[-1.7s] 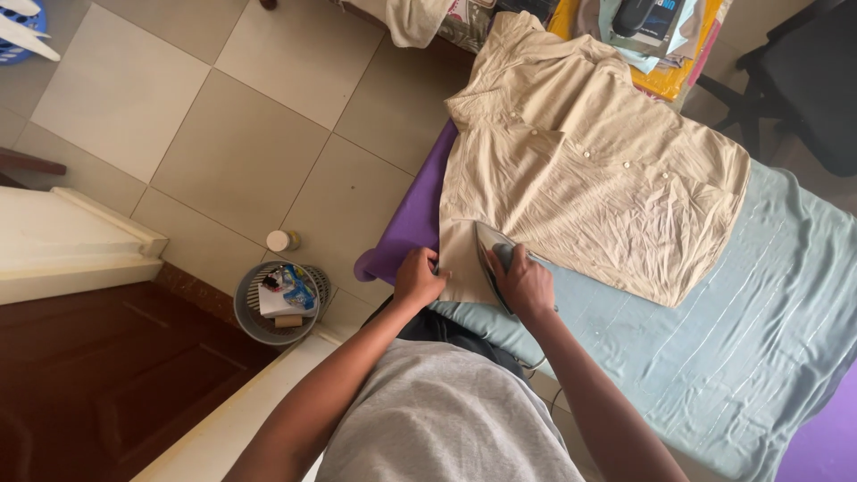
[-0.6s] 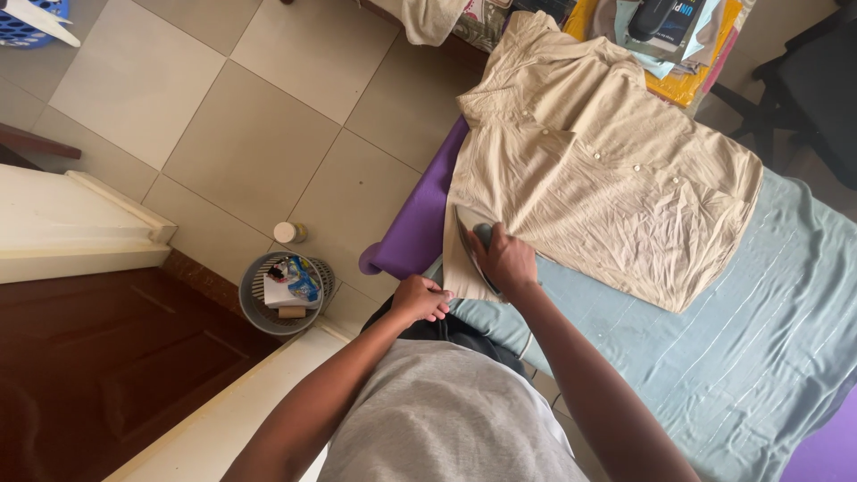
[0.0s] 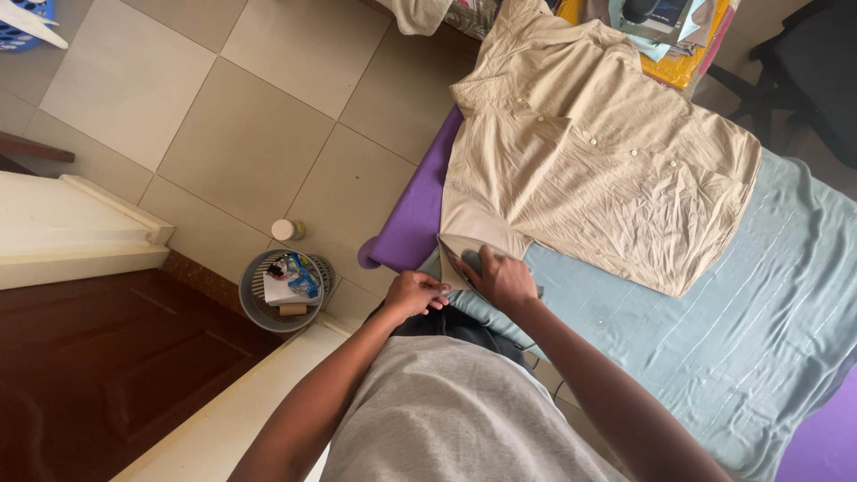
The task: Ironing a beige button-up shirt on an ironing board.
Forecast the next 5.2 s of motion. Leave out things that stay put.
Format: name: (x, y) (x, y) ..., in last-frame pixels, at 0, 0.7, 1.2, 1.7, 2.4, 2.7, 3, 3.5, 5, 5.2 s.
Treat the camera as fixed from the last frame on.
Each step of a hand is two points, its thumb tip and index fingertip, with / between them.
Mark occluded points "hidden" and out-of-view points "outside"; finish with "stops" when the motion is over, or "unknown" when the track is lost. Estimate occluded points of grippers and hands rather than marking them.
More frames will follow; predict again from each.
clothes iron: (479, 265) (487, 277) (488, 254) (476, 222) (476, 223) (488, 261) (521, 273) (529, 268) (497, 248) (506, 264)
left hand: (449, 287)/(443, 293) (448, 287)/(443, 293) (449, 288)/(444, 294) (449, 290)/(444, 297) (449, 292)/(444, 298) (444, 281)/(438, 291) (451, 234)/(444, 224) (462, 227)/(474, 197) (470, 165)/(457, 169) (471, 164)/(457, 168)
right hand: (460, 264)/(488, 262) (467, 281)/(494, 279) (464, 247)/(493, 249) (452, 212)/(481, 217) (452, 220)/(481, 223) (463, 256)/(491, 259) (494, 270)/(519, 280) (504, 267)/(526, 279) (467, 251)/(493, 258) (469, 282)/(495, 282)

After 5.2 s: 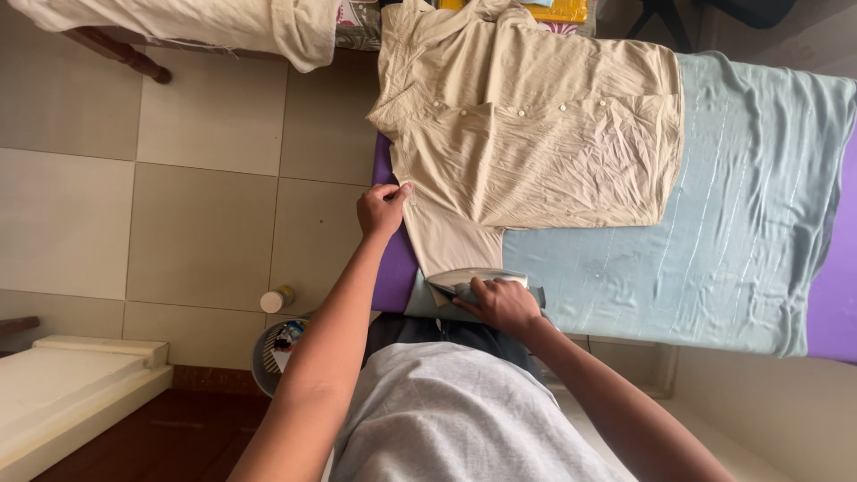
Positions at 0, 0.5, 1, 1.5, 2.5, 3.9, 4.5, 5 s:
beige button-up shirt: (520, 133) (518, 137) (519, 133) (511, 135) (591, 128) (607, 141) (572, 148) outside
clothes iron: (477, 289) (498, 261) (476, 285) (642, 285) (788, 314) outside stops
left hand: (409, 186)/(398, 193) (408, 187)/(397, 192) (405, 183)/(393, 189) (426, 210)/(413, 208) (531, 252)/(544, 227) (506, 285)/(515, 277) (433, 215)/(436, 217) (435, 60)/(409, 1)
right hand: (452, 302)/(477, 291) (474, 252)/(501, 252) (440, 283)/(465, 272) (607, 261)/(628, 270) (723, 310)/(742, 322) (654, 160)/(649, 136) (629, 90)/(618, 91) outside

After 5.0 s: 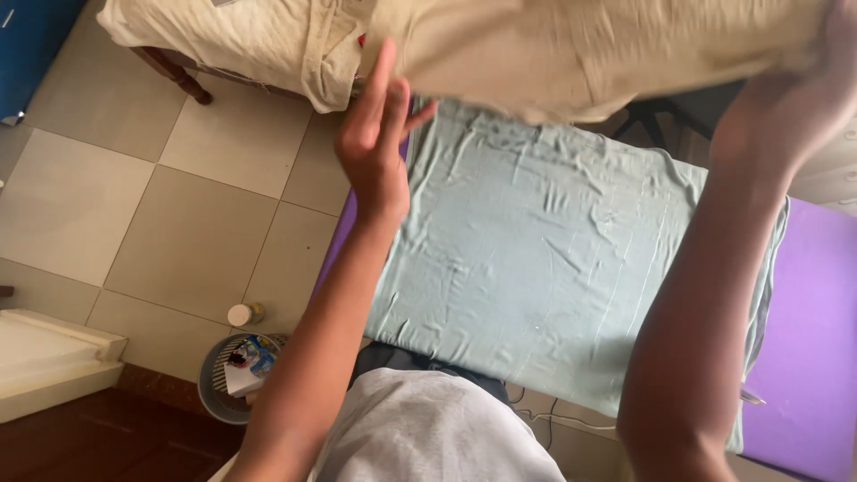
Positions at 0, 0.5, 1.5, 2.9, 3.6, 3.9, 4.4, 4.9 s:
beige button-up shirt: (576, 51) (529, 202) (532, 213) (529, 204) stops
clothes iron: (751, 398) (751, 398) (751, 398) (590, 325) (470, 265) (462, 244) (471, 240) (462, 237)
left hand: (394, 93)/(387, 53) (412, 287)/(408, 277) (430, 285)/(415, 268) (428, 245)/(420, 246) (429, 236)/(420, 240) stops
right hand: (837, 25)/outside (591, 288)/(610, 280) (576, 309)/(578, 315) (603, 339)/(620, 349) (476, 303)/(492, 287) (463, 266)/(483, 273) (472, 263)/(490, 272) (452, 274)/(473, 279)

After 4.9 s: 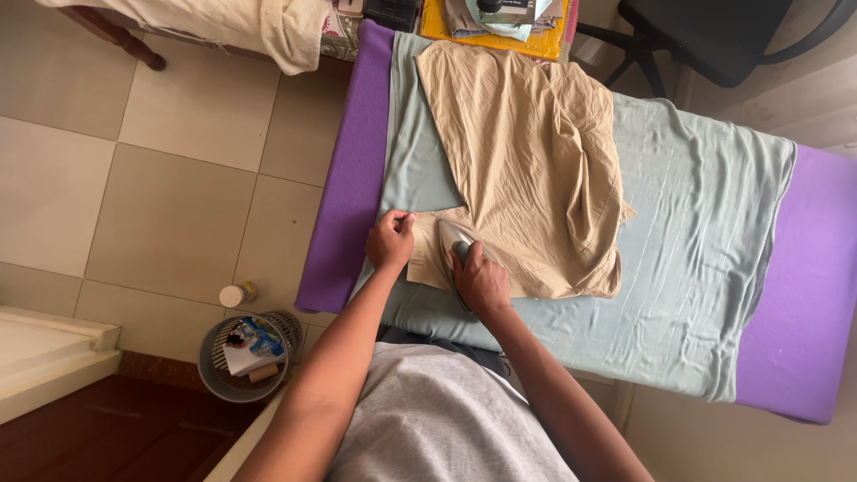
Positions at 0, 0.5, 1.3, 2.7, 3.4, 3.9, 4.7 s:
clothes iron: (462, 256) (449, 263) (456, 240) (461, 264) (453, 253) (455, 249) (466, 239)
left hand: (414, 213)/(407, 219) (413, 232)/(401, 232) (414, 279)/(412, 287) (420, 215)/(412, 218) stops
right hand: (447, 257)/(470, 260) (439, 261)/(462, 264) (446, 233)/(467, 239) (452, 264)/(474, 270) (445, 248)/(466, 255) (444, 246)/(465, 251) (458, 230)/(477, 240)

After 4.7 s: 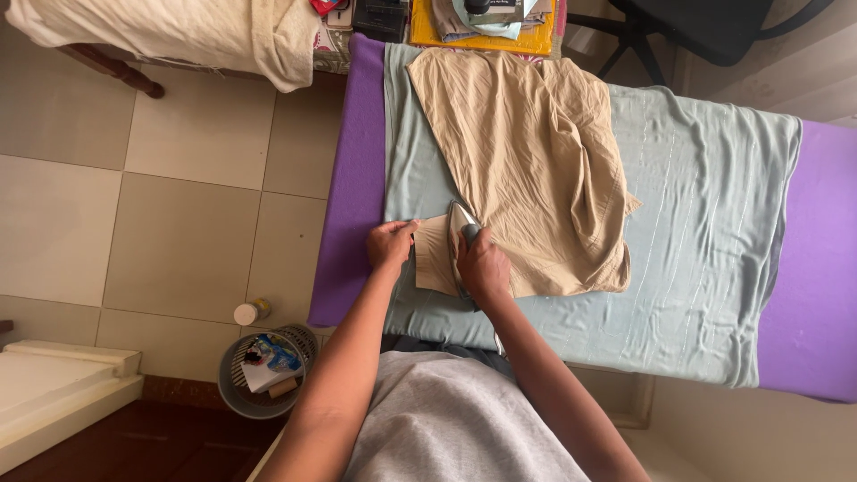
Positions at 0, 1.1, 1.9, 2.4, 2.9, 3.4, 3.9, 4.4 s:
clothes iron: (469, 244) (449, 253) (479, 260) (479, 262) (454, 262) (452, 278) (452, 291) (453, 280)
right hand: (459, 235)/(480, 244) (438, 248)/(459, 255) (471, 254)/(492, 262) (471, 256)/(492, 263) (446, 259)/(466, 264) (442, 282)/(464, 283) (436, 297)/(458, 290) (439, 287)/(462, 284)

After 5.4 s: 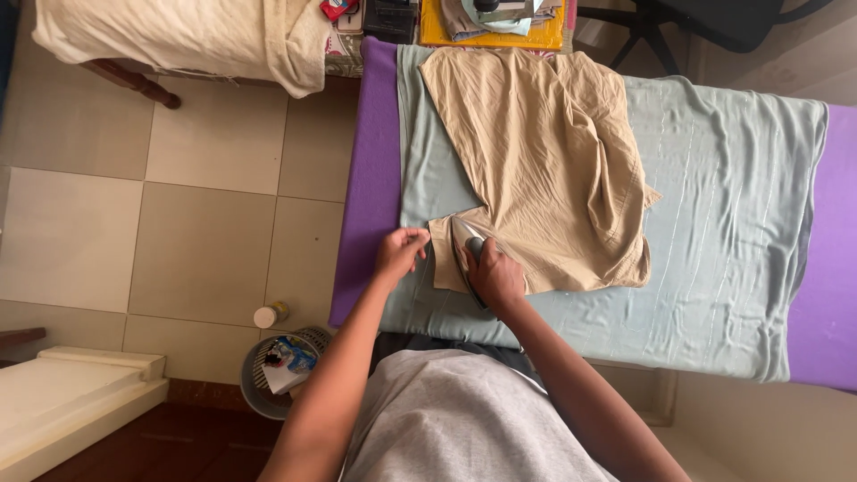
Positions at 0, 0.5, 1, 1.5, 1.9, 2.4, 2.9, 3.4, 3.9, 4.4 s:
clothes iron: (474, 253) (469, 260) (467, 250) (493, 259) (497, 265) (481, 255) (481, 245) (475, 245) (473, 247) (484, 240)
left hand: (427, 236)/(427, 237) (445, 294)/(438, 285) (442, 289)/(441, 290) (443, 286)/(442, 290) (434, 223)/(432, 236) (427, 214)/(426, 223) (440, 218)/(429, 214) stops
right hand: (465, 251)/(488, 255) (458, 258)/(480, 260) (456, 248)/(479, 247) (484, 255)/(505, 262) (487, 261)/(508, 270) (471, 250)/(493, 257) (471, 240)/(492, 246) (469, 238)/(491, 241) (466, 238)/(487, 242) (479, 233)/(499, 240)

